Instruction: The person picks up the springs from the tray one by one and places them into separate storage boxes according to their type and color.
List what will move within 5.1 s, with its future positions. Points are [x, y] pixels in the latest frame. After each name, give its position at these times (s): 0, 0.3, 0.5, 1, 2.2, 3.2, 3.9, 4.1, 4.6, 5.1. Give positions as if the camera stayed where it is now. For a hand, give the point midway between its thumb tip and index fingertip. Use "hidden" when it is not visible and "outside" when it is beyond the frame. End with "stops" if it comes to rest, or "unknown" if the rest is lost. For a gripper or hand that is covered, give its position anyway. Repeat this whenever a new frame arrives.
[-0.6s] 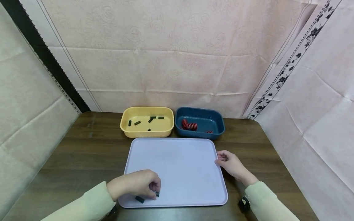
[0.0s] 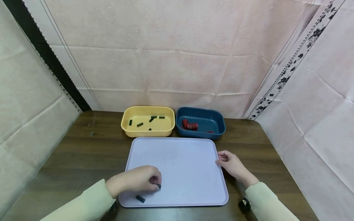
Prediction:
small dark green spring: [158, 186] [157, 174] [156, 166] [148, 133] [164, 126] stops
small dark green spring: [141, 199] [141, 199] [141, 199] [141, 199] [141, 199] [141, 199] [142, 198] [143, 196] [147, 177] hidden
left hand: [156, 187] [155, 176] [156, 168] [149, 136] [140, 128] [142, 190] [139, 199] [140, 196] [144, 178] unknown

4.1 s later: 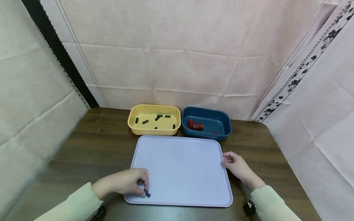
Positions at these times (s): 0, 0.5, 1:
small dark green spring: [147, 193] [152, 175] hidden
left hand: [144, 194] [148, 176] unknown

